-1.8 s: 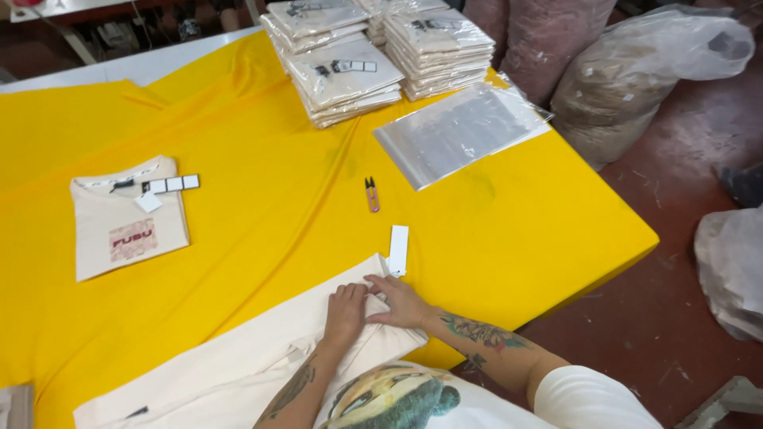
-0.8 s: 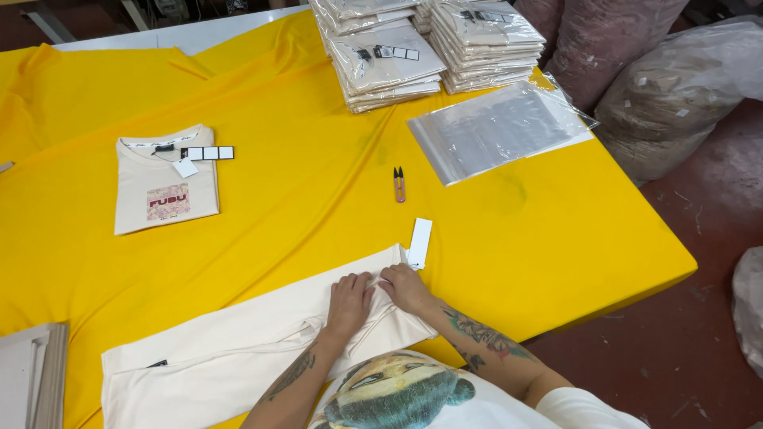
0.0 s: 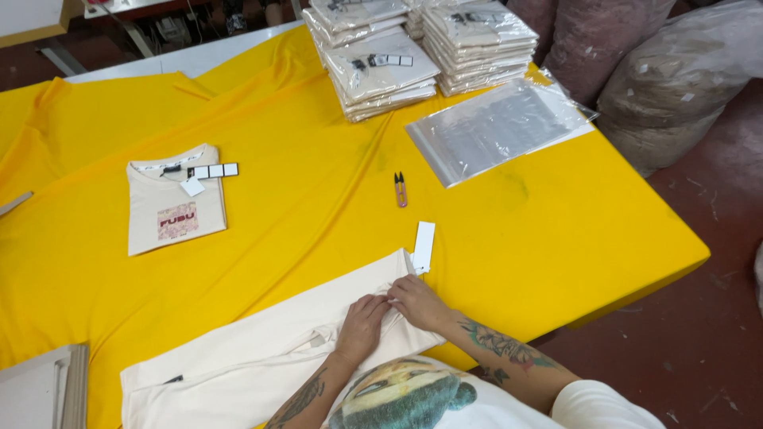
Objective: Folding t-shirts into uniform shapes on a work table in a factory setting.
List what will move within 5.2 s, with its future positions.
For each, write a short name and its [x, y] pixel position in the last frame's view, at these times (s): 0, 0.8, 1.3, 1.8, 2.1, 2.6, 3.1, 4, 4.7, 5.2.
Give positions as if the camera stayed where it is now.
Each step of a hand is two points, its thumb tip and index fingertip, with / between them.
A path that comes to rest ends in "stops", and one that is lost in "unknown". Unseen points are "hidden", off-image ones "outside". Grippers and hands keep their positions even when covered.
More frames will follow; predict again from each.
left hand: [380, 315]/[391, 303] [352, 336]/[343, 329] [360, 323]/[356, 311] [362, 317]/[359, 308] [365, 317]/[363, 314] [364, 312]/[365, 309] [374, 306]/[372, 306] [381, 299]/[377, 297] [376, 292]/[376, 292] [390, 310]/[391, 305]
right hand: [389, 300]/[389, 298] [381, 303]/[376, 291] [380, 300]/[380, 281] [380, 299]/[381, 286] [380, 300]/[381, 287] [379, 301]/[383, 288] [383, 295]/[386, 287] [381, 285]/[385, 287] [388, 293]/[386, 283] [386, 290]/[390, 289]

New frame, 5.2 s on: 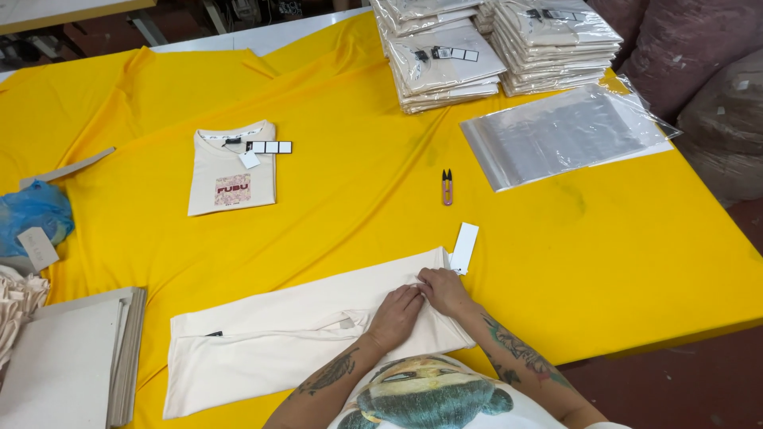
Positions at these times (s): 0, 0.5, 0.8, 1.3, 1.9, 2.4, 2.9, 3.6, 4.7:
right hand: [419, 284]/[423, 283] [439, 300]/[428, 280] [434, 296]/[425, 282] [423, 293]/[423, 285] [420, 282]/[421, 281] [419, 277]/[420, 279] [431, 294]/[423, 277] [422, 284]/[426, 288] [430, 287]/[426, 283]

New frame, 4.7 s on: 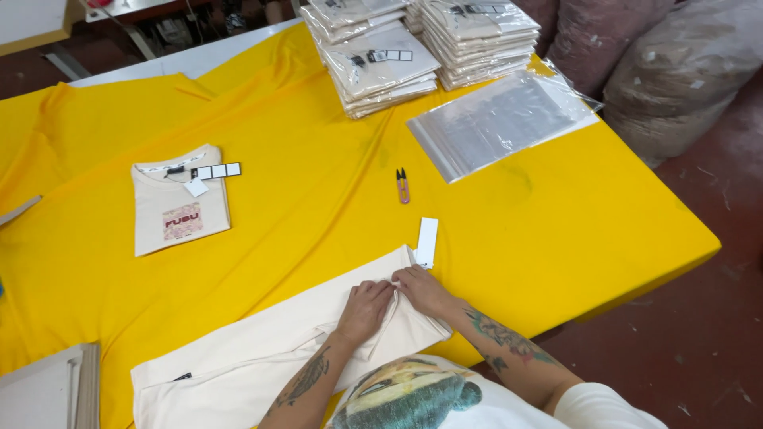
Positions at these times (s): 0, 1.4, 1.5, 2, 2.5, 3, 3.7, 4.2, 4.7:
left hand: [388, 299]/[396, 288] [388, 283]/[388, 280] [387, 284]/[386, 276] [401, 314]/[396, 306] [400, 310]/[395, 304] [387, 294]/[385, 294] [384, 288]/[378, 271] [386, 284]/[384, 279] [386, 316]/[388, 305]
right hand: [398, 285]/[395, 282] [393, 292]/[395, 283] [397, 291]/[397, 285] [406, 296]/[395, 285] [400, 293]/[395, 281] [392, 293]/[396, 284] [393, 280]/[390, 281] [393, 284]/[393, 276] [392, 300]/[391, 293]

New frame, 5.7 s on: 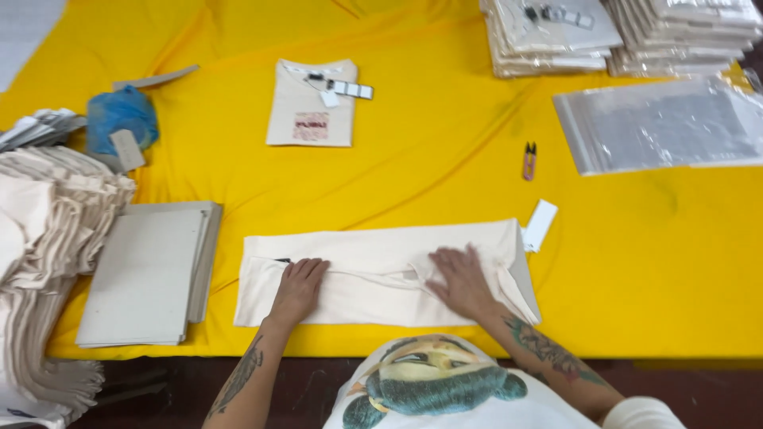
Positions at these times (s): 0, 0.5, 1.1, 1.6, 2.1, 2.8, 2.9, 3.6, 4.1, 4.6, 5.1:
cream FUBU t-shirt with hang tags: [386, 275] [389, 271] [385, 269] [387, 269] [383, 282] [397, 276] [400, 275] [404, 279] [401, 279] [400, 281] [392, 277]
left hand: [320, 281]/[329, 264] [281, 264]/[284, 257] [262, 266]/[247, 251] [237, 303]/[225, 287] [249, 246]/[243, 245] [482, 265]/[483, 249] [484, 264]/[482, 255] [487, 260]/[488, 258] [495, 283]/[503, 272] [492, 279]/[503, 266] [338, 249]/[333, 236]
right hand: [430, 284]/[431, 257] [410, 269]/[414, 263] [389, 274]/[395, 262] [371, 265]/[375, 258] [476, 281]/[483, 256] [516, 270]/[512, 252] [507, 278]/[513, 255] [494, 284]/[500, 266] [508, 266]/[512, 269] [538, 312]/[545, 311] [428, 321]/[423, 288]

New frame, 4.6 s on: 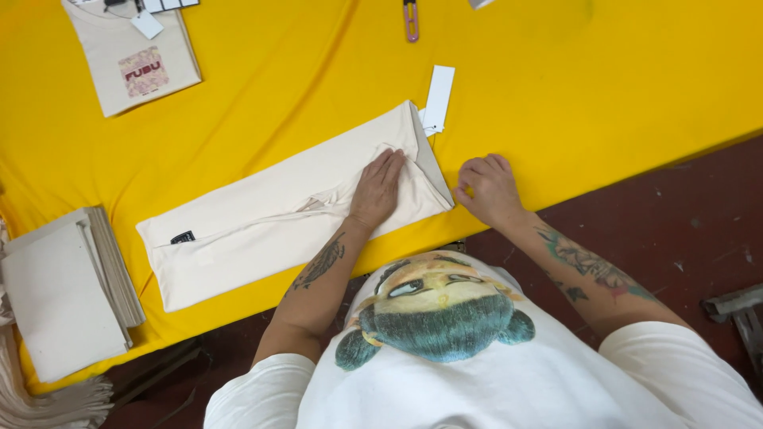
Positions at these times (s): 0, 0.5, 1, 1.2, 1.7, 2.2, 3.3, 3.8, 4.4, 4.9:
cream FUBU t-shirt with hang tags: [298, 211] [293, 208] [294, 210] [296, 207] [369, 173] [393, 169] stops
left hand: [397, 172]/[404, 153] [230, 199]/[217, 188] [187, 261]/[165, 263] [161, 244]/[151, 234] [432, 141]/[413, 118] [416, 173]/[410, 142] [406, 199]/[402, 168] [402, 188]/[397, 162] [377, 184]/[368, 158] [381, 182]/[371, 157]
right hand: [454, 187]/[459, 185] [341, 240]/[325, 210] [338, 262]/[320, 224] [348, 262]/[328, 227] [356, 266]/[359, 247] [395, 232]/[387, 223] [402, 166]/[400, 139] stops

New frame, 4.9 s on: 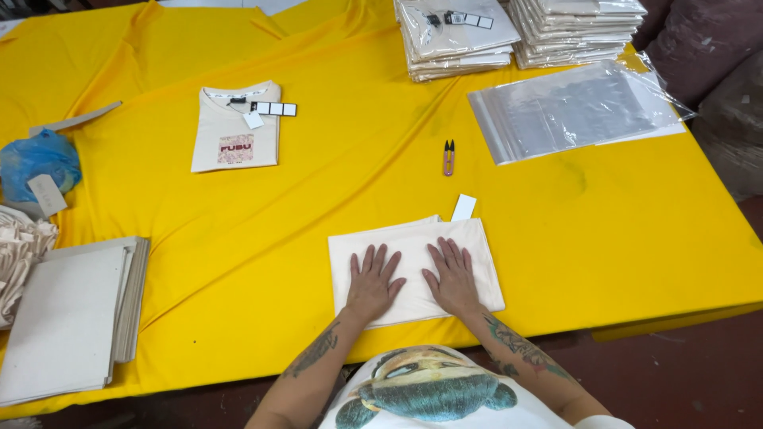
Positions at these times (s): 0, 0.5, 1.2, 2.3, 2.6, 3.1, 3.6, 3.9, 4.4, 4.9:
cream FUBU t-shirt with hang tags: [414, 272] [413, 271] [412, 273] [414, 275] [420, 264] [397, 265] [384, 262] [369, 272] stops
left hand: [404, 277]/[398, 255] [399, 282]/[389, 260] [404, 275]/[399, 254] [354, 268]/[354, 265] [373, 259]/[371, 252] [329, 284]/[360, 284] [340, 285]/[332, 278] [309, 281]/[303, 277] [421, 290]/[409, 260] [414, 283]/[403, 257]
right hand: [423, 270]/[427, 244] [422, 270]/[427, 244] [420, 270]/[427, 245] [443, 262]/[448, 243] [463, 252]/[457, 254] [498, 247]/[477, 252] [437, 238]/[451, 229] [436, 262]/[441, 260] [428, 273]/[436, 260] [429, 271]/[438, 260]

